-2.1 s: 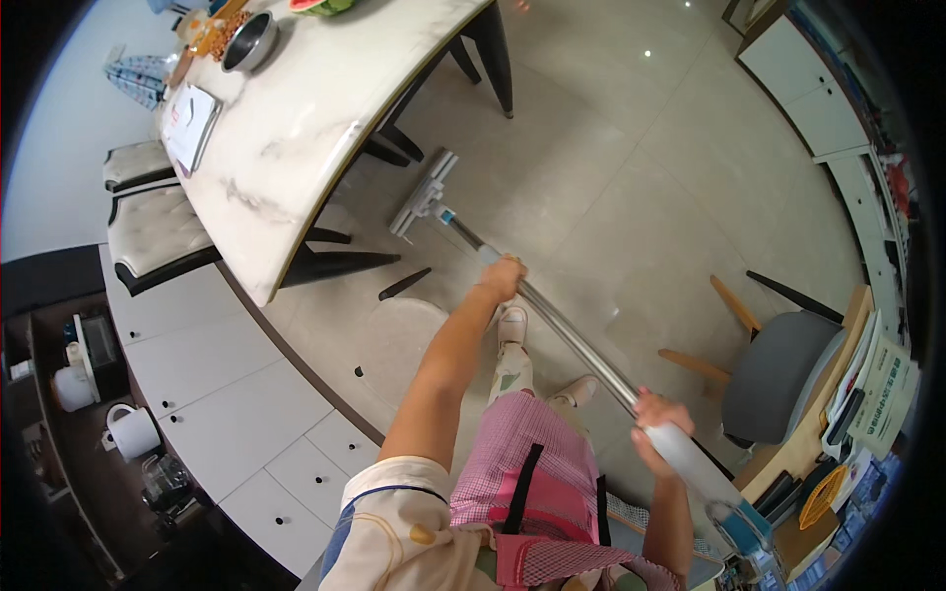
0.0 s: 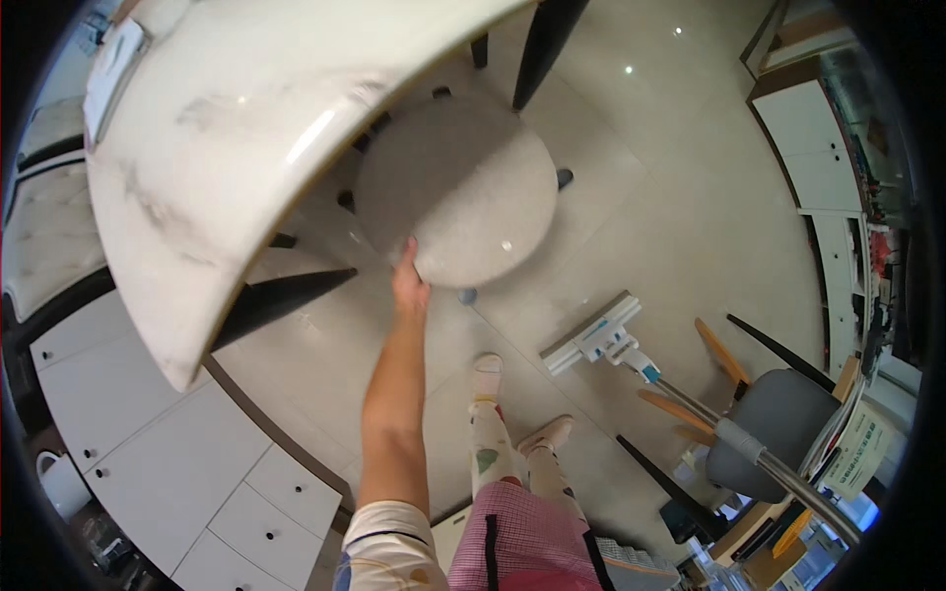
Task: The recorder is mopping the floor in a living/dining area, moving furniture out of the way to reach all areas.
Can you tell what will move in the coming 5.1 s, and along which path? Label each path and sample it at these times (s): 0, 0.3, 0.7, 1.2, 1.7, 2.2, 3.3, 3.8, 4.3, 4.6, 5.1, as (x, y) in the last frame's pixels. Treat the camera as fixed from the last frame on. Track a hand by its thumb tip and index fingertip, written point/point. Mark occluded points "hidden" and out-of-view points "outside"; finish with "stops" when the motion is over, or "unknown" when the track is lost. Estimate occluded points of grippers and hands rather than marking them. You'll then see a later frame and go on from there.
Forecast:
sponge mop with steel pole and white-blue grip: hidden hidden (752, 515) (661, 583) (344, 515) (562, 515) (554, 501) (712, 518) (442, 527) (442, 498) (606, 540)
round beige stool with black legs: (455, 192) (425, 151) (432, 145) stops
left hand: (412, 239)/(415, 232) (377, 203)/(359, 209) (726, 477)/(731, 469) (625, 522)/(623, 525) (303, 454)/(300, 443) (526, 469)/(523, 465) (517, 453)/(514, 446) (694, 494)/(696, 489) (408, 469)/(412, 466) (406, 435)/(407, 432) (573, 495)/(576, 488)

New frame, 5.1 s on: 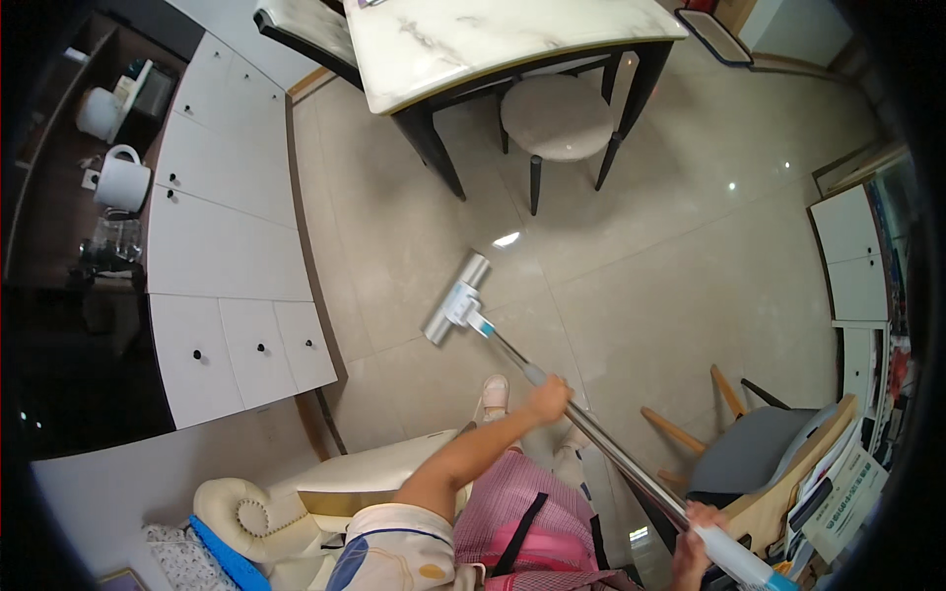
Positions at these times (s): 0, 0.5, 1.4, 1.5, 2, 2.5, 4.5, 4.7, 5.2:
sponge mop with steel pole and white-blue grip: (584, 423) (510, 365) (450, 307) (467, 329) (478, 344) (440, 299) (426, 271) (441, 302) (427, 294)
left hand: (560, 405)/(565, 400) (493, 351)/(497, 350) (438, 291)/(441, 288) (450, 310)/(454, 308) (464, 327)/(467, 326) (423, 276)/(429, 276) (415, 258)/(417, 255) (425, 293)/(430, 291) (414, 282)/(418, 281)
right hand: (692, 535)/(708, 522) (597, 494)/(610, 493) (543, 420)/(553, 423) (548, 444)/(559, 448) (542, 448)/(553, 450) (488, 402)/(502, 397) (460, 372)/(472, 339) (469, 417)/(485, 375) (459, 414)/(473, 380)

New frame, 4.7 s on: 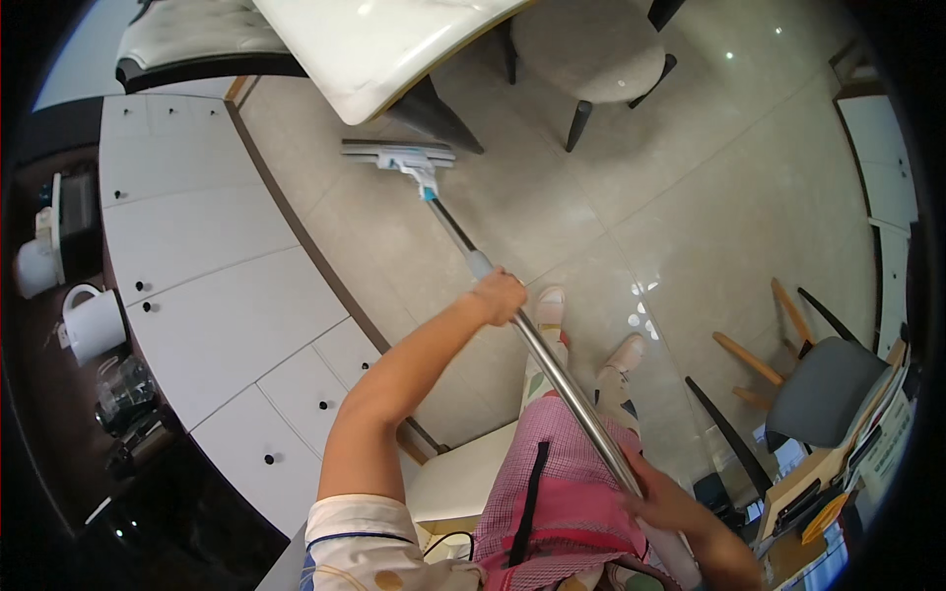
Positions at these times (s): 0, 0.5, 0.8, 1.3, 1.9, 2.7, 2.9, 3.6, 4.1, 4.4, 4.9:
sponge mop with steel pole and white-blue grip: (535, 343) (510, 328) (524, 351) (502, 343) (501, 311) (643, 456) (693, 495) (537, 505) (405, 475) (350, 447) (436, 456)
left hand: (499, 314)/(504, 310) (480, 301)/(483, 298) (489, 320)/(491, 318) (477, 307)/(481, 307) (478, 279)/(483, 278) (618, 415)/(622, 410) (673, 461)/(679, 455) (538, 453)/(537, 448) (428, 451)/(422, 447) (395, 441)/(393, 440) (443, 431)/(437, 429)
right hand: (616, 496)/(619, 441) (595, 477)/(596, 429) (605, 504)/(603, 453) (585, 479)/(588, 426) (586, 451)/(580, 399) (695, 561)/(698, 522) outside/(716, 553) outside (393, 516)/(371, 522) (313, 482)/(301, 483) (453, 508)/(439, 497)

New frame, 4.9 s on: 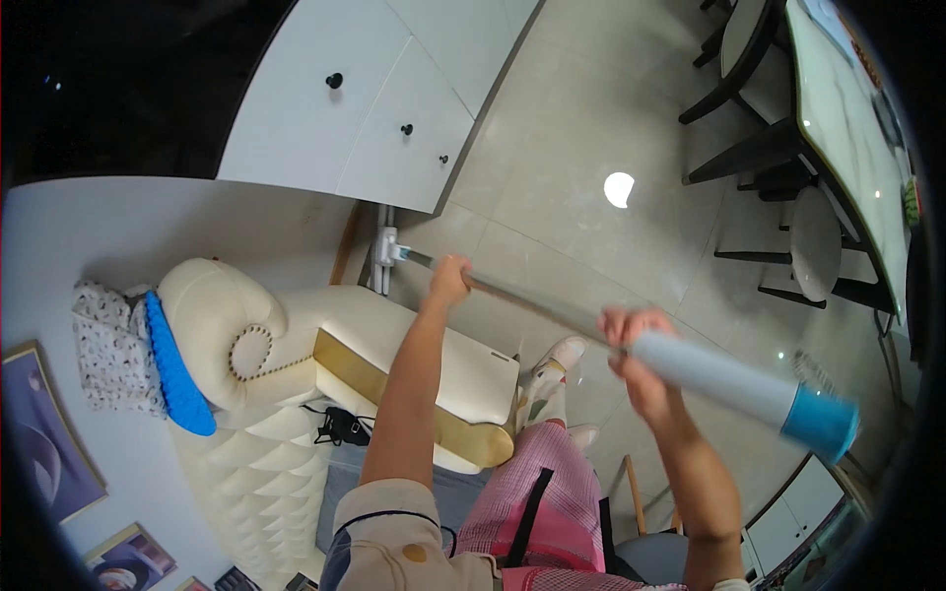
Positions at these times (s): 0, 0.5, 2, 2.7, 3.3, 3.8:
sponge mop with steel pole and white-blue grip: (510, 295) (641, 479) (635, 570) outside (566, 485) (614, 533)
left hand: (469, 282)/(467, 274) (613, 443)/(622, 438) (626, 516)/(633, 517) (538, 571)/(546, 574) (532, 409)/(542, 403) (615, 458)/(620, 460)
right hand: (618, 366)/(635, 340) outside outside outside (592, 579)/(597, 572) outside

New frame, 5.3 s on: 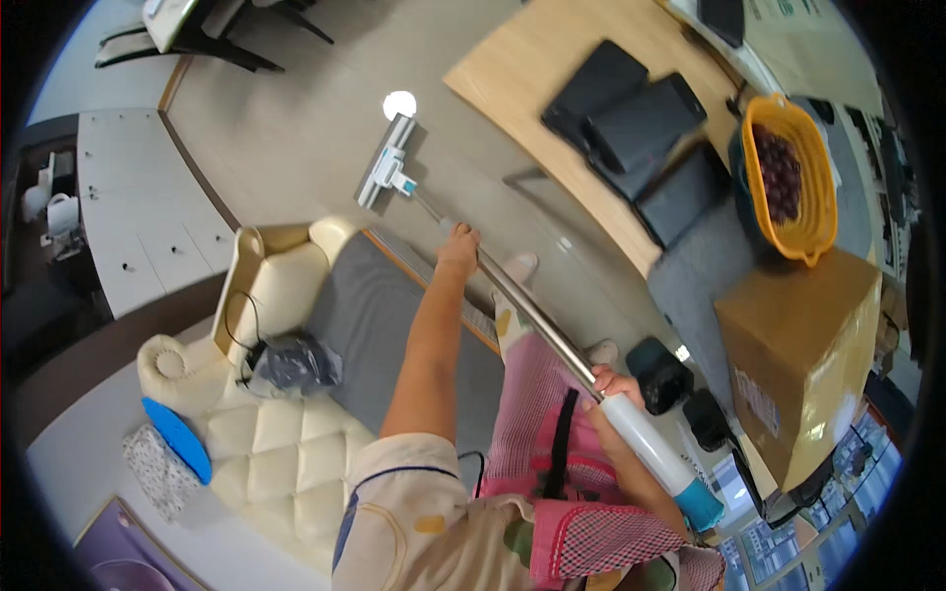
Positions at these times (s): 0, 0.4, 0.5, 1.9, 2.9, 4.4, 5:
sponge mop with steel pole and white-blue grip: (510, 291) (642, 412) (670, 425) (569, 393) (712, 524) (714, 533) (722, 540)
left hand: (474, 254)/(480, 242) (606, 368)/(612, 362) (633, 382)/(639, 377) (512, 333)/(517, 327) (697, 504)/(699, 500) (698, 509)/(701, 506) (700, 510)/(704, 507)
right hand: (589, 406)/(611, 394) (704, 509)/(718, 505) (719, 526)/(731, 522) (633, 477)/(645, 473) (732, 589)/(734, 586) (728, 578)/(732, 577) (734, 583)/(741, 580)

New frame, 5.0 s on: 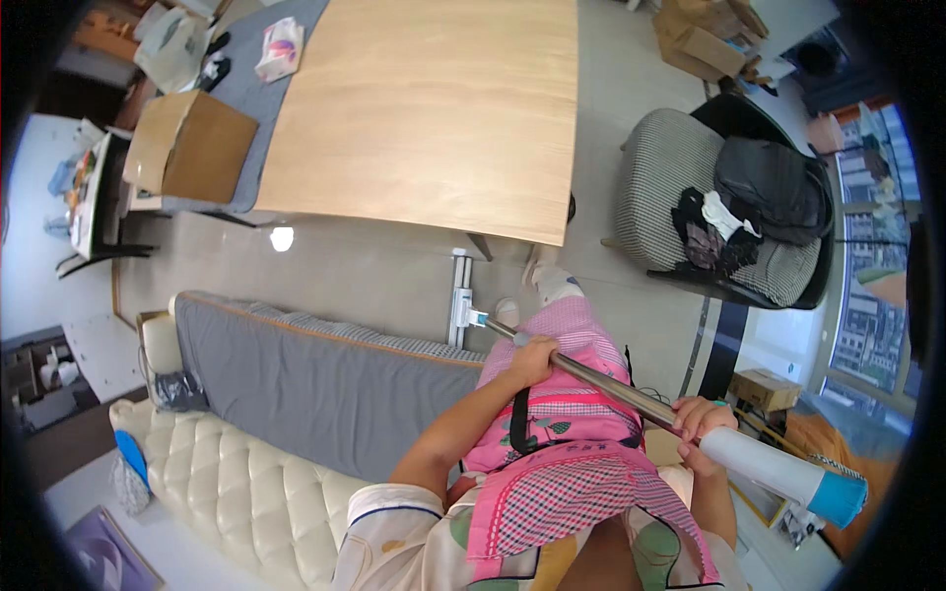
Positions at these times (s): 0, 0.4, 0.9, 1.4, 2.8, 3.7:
sponge mop with steel pole and white-blue grip: (588, 375) (483, 333) (638, 337) (742, 325) (661, 353) (725, 323)
left hand: (549, 359)/(551, 352) (451, 335)/(449, 323) (594, 339)/(593, 329) (702, 320)/(703, 315) (610, 352)/(611, 343) (685, 324)/(686, 318)
right hand: (675, 447)/(701, 430) (559, 365)/(566, 351) (740, 362)/(748, 346) (832, 374)/(839, 363) (756, 380)/(761, 371) (803, 328)/(793, 323)

